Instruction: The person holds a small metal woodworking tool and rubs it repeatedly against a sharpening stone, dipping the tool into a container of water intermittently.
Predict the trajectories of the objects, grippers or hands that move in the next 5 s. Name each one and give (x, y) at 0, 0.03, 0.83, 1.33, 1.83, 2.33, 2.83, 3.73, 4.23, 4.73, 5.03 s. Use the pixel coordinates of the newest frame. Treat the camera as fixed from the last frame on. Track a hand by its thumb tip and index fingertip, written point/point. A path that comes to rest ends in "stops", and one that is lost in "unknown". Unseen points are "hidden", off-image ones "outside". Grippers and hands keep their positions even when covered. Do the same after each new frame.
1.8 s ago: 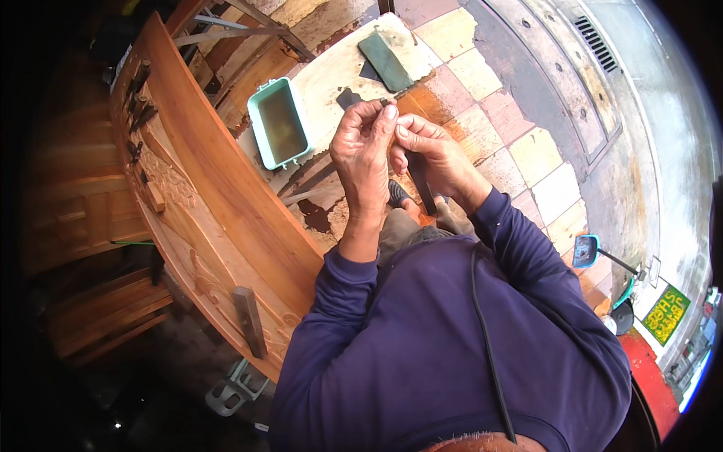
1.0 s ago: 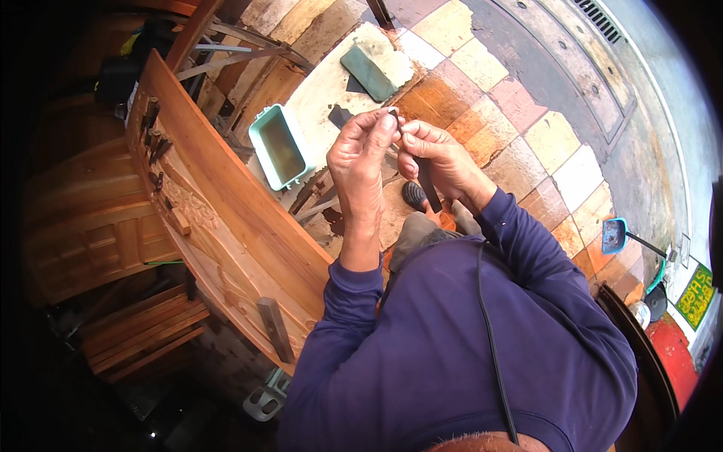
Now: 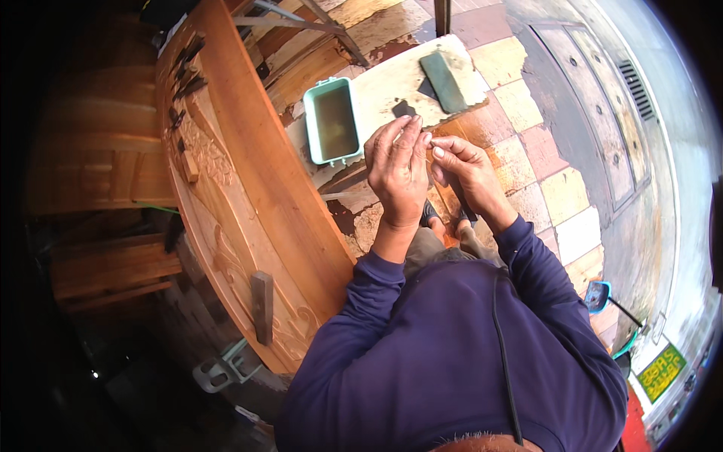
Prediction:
dark metal carving chisel: (450, 177) (446, 178) (382, 86) (409, 145) (419, 163) (442, 172) (448, 193) (475, 178) (437, 133) (438, 116) (440, 118)
left hand: (424, 137)/(419, 120) (418, 138)/(413, 122) (334, 131)/(337, 137) (359, 127)/(352, 110) (381, 128)/(380, 122) (408, 133)/(400, 125) (416, 151)/(410, 136) (395, 112)/(389, 107) (417, 142)/(411, 126) stops
right hand: (438, 151)/(426, 146) (433, 151)/(421, 147) (349, 118)/(356, 113) (374, 123)/(361, 121) (405, 140)/(392, 136) (427, 148)/(414, 139) (435, 168)/(423, 155) (452, 146)/(446, 134) (428, 131)/(420, 121) (427, 117)/(419, 112) (429, 116)/(423, 112)

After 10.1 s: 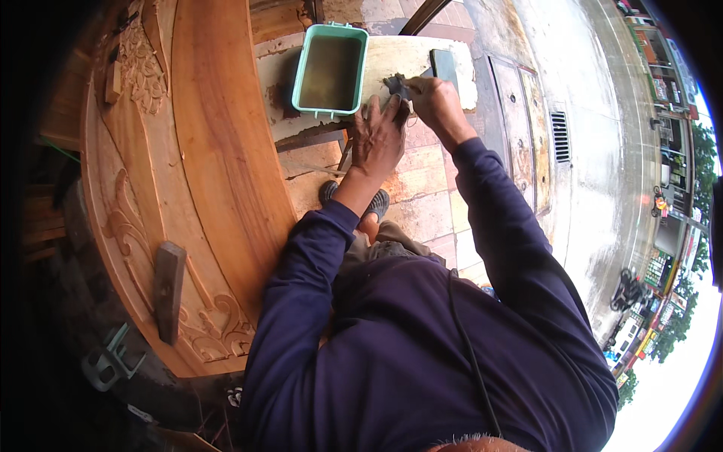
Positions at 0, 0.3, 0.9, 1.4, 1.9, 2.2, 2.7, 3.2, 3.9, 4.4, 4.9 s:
dark metal carving chisel: (428, 98) (431, 100) (430, 103) (439, 86) (440, 157) (437, 175) (456, 177) (458, 175) (452, 172) (453, 176) (441, 178)
left hand: (400, 125)/(403, 103) (402, 122)/(405, 102) (402, 123)/(404, 102) (403, 124)/(404, 103) (410, 117)/(413, 104) (447, 124)/(444, 120) (469, 129)/(470, 130) (469, 141)/(466, 131) (455, 132)/(466, 116) (451, 131)/(466, 118) (443, 127)/(458, 114)
right hand: (412, 93)/(404, 88) (416, 93)/(408, 88) (419, 96)/(409, 91) (419, 80)/(414, 74) (439, 126)/(429, 119) (439, 143)/(429, 137) (458, 150)/(453, 142) (458, 152)/(452, 143) (449, 149)/(442, 139) (450, 146)/(442, 137) (443, 143)/(433, 133)

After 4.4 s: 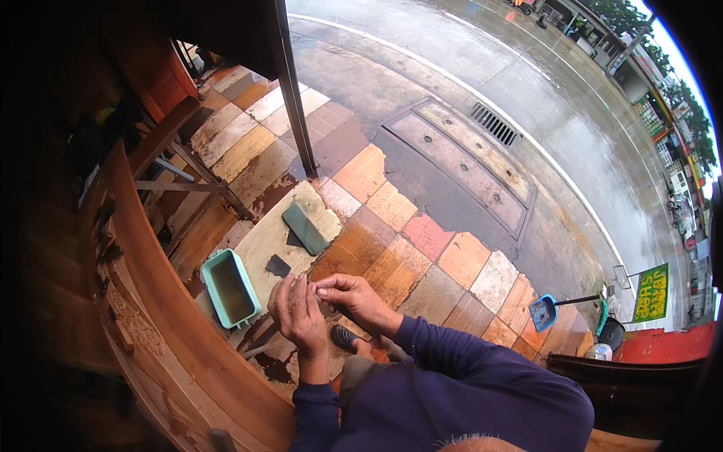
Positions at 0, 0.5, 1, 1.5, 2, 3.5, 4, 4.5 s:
dark metal carving chisel: (342, 310) (337, 316) (330, 318) (331, 318) (330, 317) (335, 310) (332, 295) (264, 259)
left hand: (307, 288)/(301, 277) (300, 290)/(293, 280) (284, 288)/(292, 288) (298, 295)/(294, 291) (299, 291)/(288, 283) (312, 292)/(306, 285) (282, 297)/(278, 295) (233, 304)/(235, 302)
right hand: (322, 292)/(314, 289) (317, 293)/(309, 290) (310, 297)/(303, 292) (315, 300)/(309, 297) (316, 299)/(310, 296) (325, 296)/(320, 292) (320, 291)/(306, 284) (237, 285)/(243, 283)

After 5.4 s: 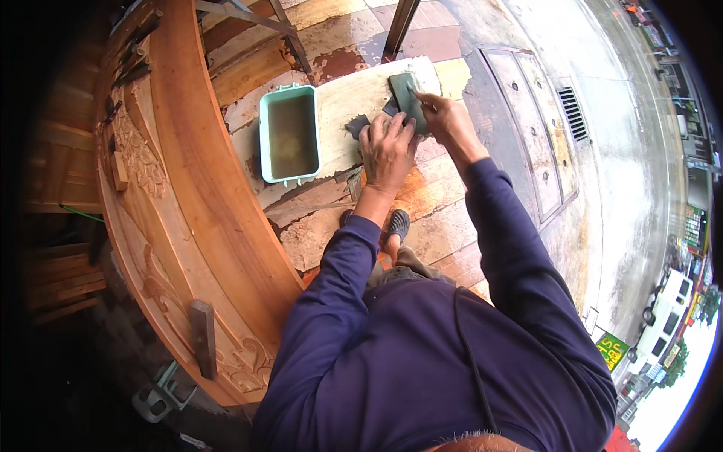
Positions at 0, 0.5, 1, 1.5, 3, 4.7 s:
dark metal carving chisel: (435, 111) (434, 116) (436, 126) (437, 94) (438, 93) (442, 112)
right hand: (422, 109)/(417, 103) (422, 103)/(416, 97) (423, 114)/(416, 108) (425, 94)/(419, 89) (424, 94)/(418, 90) (430, 105)/(423, 99)

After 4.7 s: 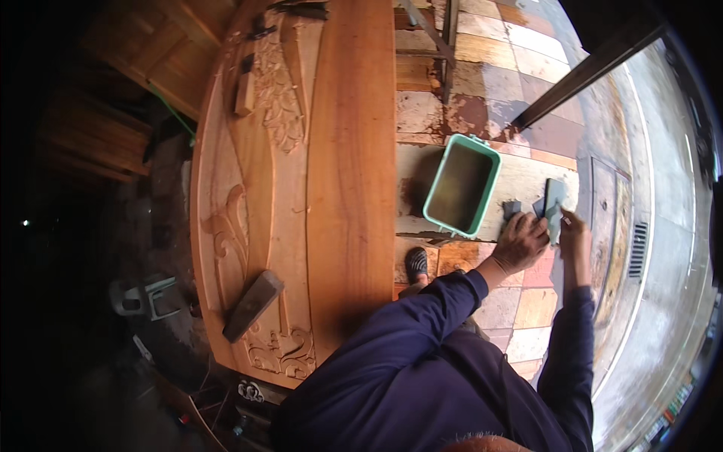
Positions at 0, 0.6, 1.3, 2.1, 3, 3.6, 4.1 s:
dark metal carving chisel: (568, 227) (566, 213) (562, 227) (573, 210) (576, 213) (568, 219) (572, 208)
right hand: (563, 217)/(560, 207) (564, 208)/(561, 199) (559, 219)/(555, 209) (568, 204)/(564, 195) (571, 204)/(567, 194) (562, 211)/(557, 203) (567, 201)/(563, 192)

